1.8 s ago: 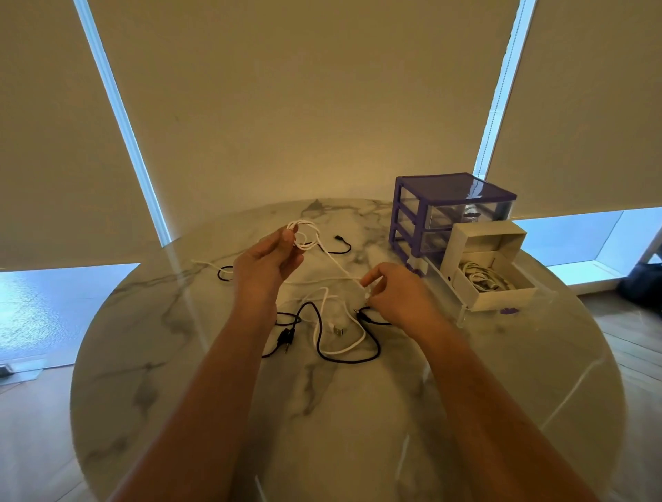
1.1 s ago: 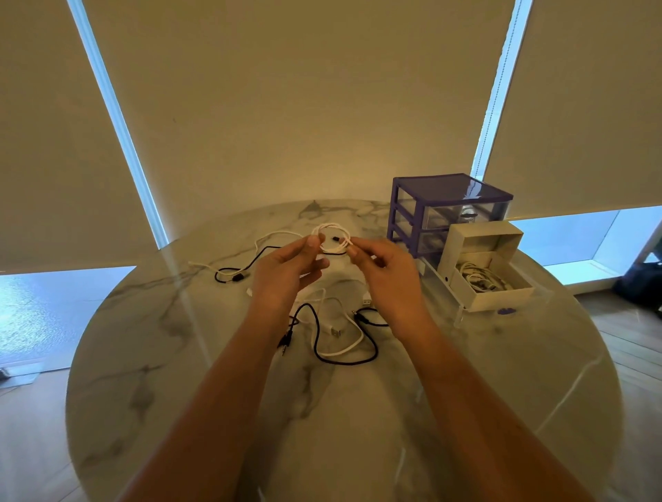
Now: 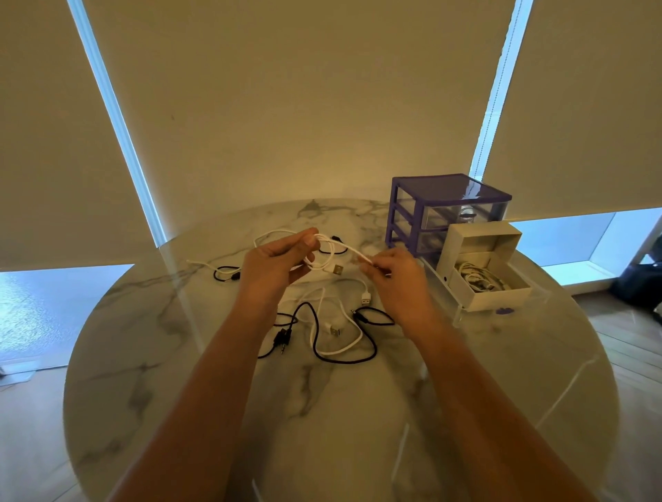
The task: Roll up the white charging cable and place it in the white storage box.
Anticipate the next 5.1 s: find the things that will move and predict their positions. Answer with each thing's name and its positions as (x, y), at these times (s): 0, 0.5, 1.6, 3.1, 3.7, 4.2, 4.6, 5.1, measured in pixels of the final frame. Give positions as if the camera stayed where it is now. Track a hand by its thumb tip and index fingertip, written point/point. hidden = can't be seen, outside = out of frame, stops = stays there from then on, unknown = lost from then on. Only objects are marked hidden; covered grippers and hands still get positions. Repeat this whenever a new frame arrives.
white charging cable: (325, 252) (346, 266) (315, 247) (337, 262) (340, 272) (339, 271) (345, 268) (346, 263)
left hand: (311, 237)/(315, 228) (338, 252)/(341, 241) (300, 237)/(305, 222) (331, 238)/(335, 252) (331, 256)/(341, 261) (333, 253)/(339, 249) (335, 249)/(340, 247) (337, 248)/(341, 245)
right hand: (362, 263)/(359, 257) (358, 251)/(351, 251) (339, 281)/(344, 283) (349, 249)/(344, 246) (359, 257)/(351, 249) (355, 258)/(344, 253) (355, 253)/(345, 245) (356, 249)/(351, 240)

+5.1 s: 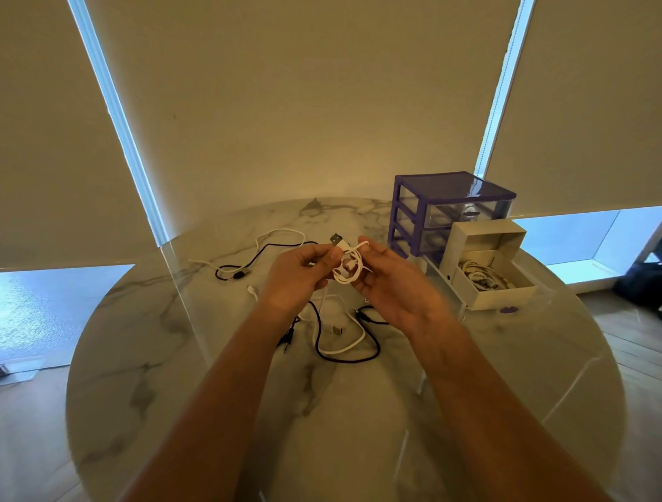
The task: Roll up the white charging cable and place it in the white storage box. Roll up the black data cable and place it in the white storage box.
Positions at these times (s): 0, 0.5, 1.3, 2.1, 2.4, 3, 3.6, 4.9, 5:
white charging cable: (349, 262) (345, 255) (319, 249) (324, 249) (336, 251) (421, 255) (500, 263) hidden hidden
left hand: (339, 247)/(343, 243) (337, 247)/(340, 241) (305, 232)/(312, 233) (310, 235)/(319, 224) (322, 239)/(330, 236) (410, 249)/(417, 252) (472, 274)/(466, 275) (347, 280)/(348, 279) (342, 292)/(341, 286)
right hand: (359, 248)/(354, 239) (341, 264)/(350, 240) (331, 266)/(327, 265) (331, 267)/(327, 255) (343, 261)/(341, 251) (433, 253)/(432, 240) (515, 253)/(518, 249) (373, 295)/(364, 294) (370, 315)/(361, 310)

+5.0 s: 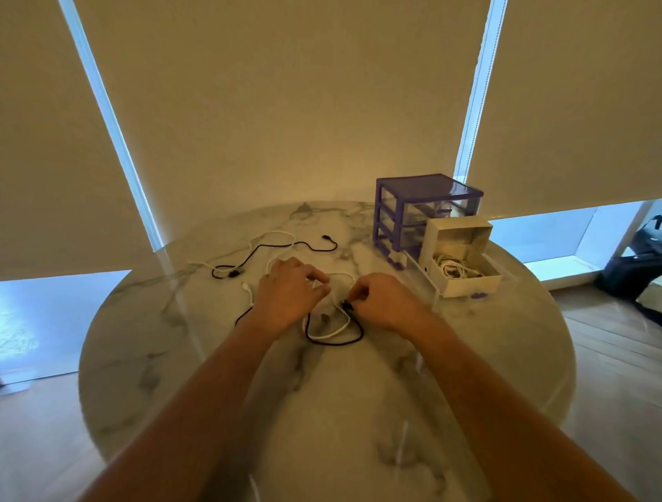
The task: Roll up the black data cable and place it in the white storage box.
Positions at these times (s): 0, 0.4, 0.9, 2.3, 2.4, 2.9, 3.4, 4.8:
black data cable: (325, 344) (322, 340) (337, 281) (313, 256) (311, 256) (317, 243) (309, 265) (310, 233)
left hand: (328, 284)/(328, 279) (325, 289)/(321, 276) (342, 244)/(340, 250) (280, 225)/(284, 214) (287, 228)/(295, 219) (300, 248)/(310, 263) (267, 236)/(280, 248) (268, 231)/(280, 242)
right hand: (355, 304)/(346, 300) (357, 296)/(355, 296) (355, 225)/(360, 225) (318, 258)/(313, 260) (317, 258)/(303, 258) (325, 243)/(322, 239) (293, 287)/(295, 292) (345, 238)/(333, 253)

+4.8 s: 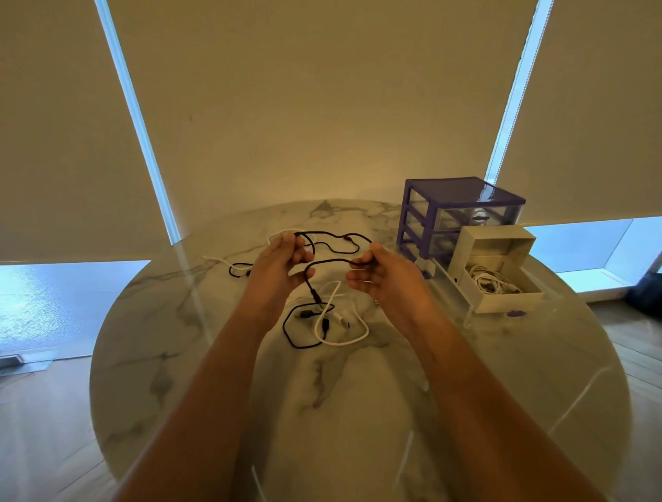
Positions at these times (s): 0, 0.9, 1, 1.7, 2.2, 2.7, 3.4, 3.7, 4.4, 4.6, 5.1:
black data cable: (343, 240) (304, 259) (308, 259) (336, 262) (331, 257) (331, 253) (344, 264) (339, 261) (338, 265) (339, 266) (324, 253)
left hand: (292, 233)/(304, 245) (279, 225)/(296, 224) (290, 228)/(307, 235) (325, 245)/(323, 266) (316, 239)/(323, 253) (318, 241)/(325, 251) (328, 262)/(347, 260) (331, 253)/(342, 255) (326, 247)/(339, 257) (327, 254)/(339, 260) (309, 244)/(316, 247)
right hand: (373, 243)/(360, 260) (316, 274)/(320, 291) (319, 270)/(324, 282) (344, 247)/(337, 250) (346, 262)/(331, 244) (340, 254)/(333, 251) (356, 258)/(354, 260) (350, 259)/(347, 261) (345, 260)/(343, 259) (348, 257)/(345, 256) (349, 276)/(343, 271)

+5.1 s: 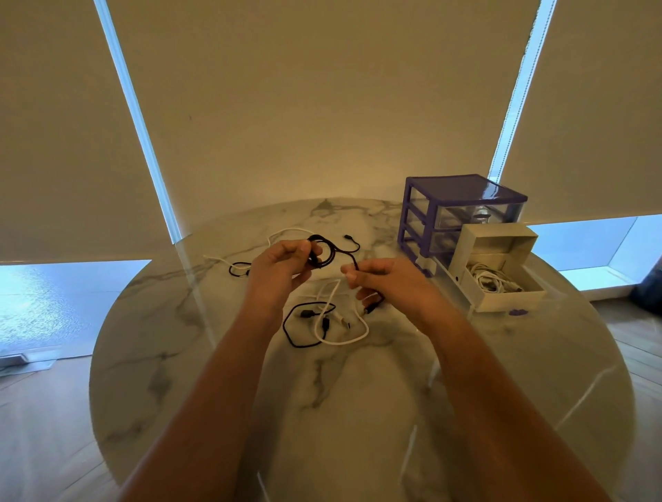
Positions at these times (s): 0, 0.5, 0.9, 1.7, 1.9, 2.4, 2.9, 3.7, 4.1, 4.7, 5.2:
black data cable: (324, 252) (334, 255) (351, 258) (328, 247) (304, 241) (313, 248) (326, 243) (338, 245) (343, 265) (323, 251) (343, 258)
left hand: (308, 242)/(315, 246) (319, 246)/(327, 249) (338, 251)/(346, 252) (313, 238)/(317, 239) (284, 231)/(292, 231) (296, 236)/(302, 237) (310, 236)/(316, 236) (322, 240)/(328, 245) (340, 247)/(342, 247) (310, 236)/(316, 237) (331, 247)/(335, 245)
right hand: (348, 275)/(343, 269) (387, 242)/(374, 239) (382, 238)/(369, 237) (339, 295)/(331, 263) (351, 312)/(332, 294) (358, 279)/(340, 277) (334, 259)/(334, 263) (355, 241)/(350, 239) (355, 250)/(351, 249) (374, 253)/(365, 248) (381, 243)/(373, 240)

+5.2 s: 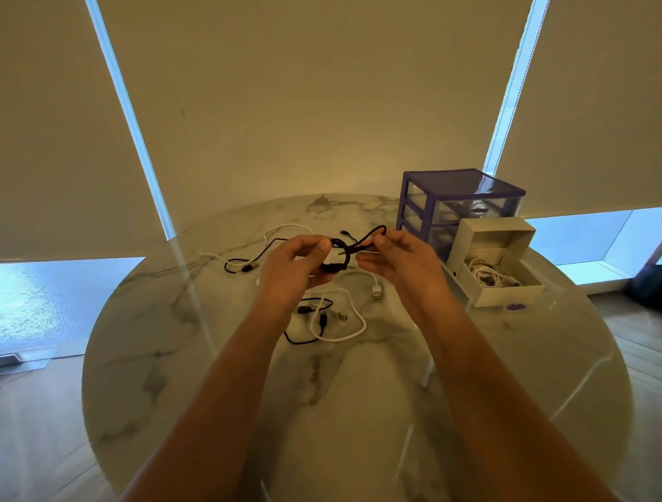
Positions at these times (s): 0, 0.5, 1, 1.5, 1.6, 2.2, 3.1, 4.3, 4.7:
black data cable: (339, 254) (337, 253) (333, 253) (310, 243) (312, 243) (328, 252) (325, 254) (340, 257) (338, 252)
left hand: (328, 242)/(332, 240) (325, 239)/(329, 238) (314, 234)/(320, 237) (291, 227)/(300, 228) (294, 228)/(303, 228) (326, 232)/(330, 235) (320, 229)/(324, 243) (329, 240)/(336, 244) (324, 239)/(332, 244)
right hand: (379, 238)/(370, 235) (347, 257)/(333, 242) (334, 280)/(345, 239) (354, 301)/(340, 277) (351, 302)/(336, 280) (328, 270)/(329, 266) (347, 250)/(342, 239) (356, 245)/(345, 244) (332, 271)/(333, 247)

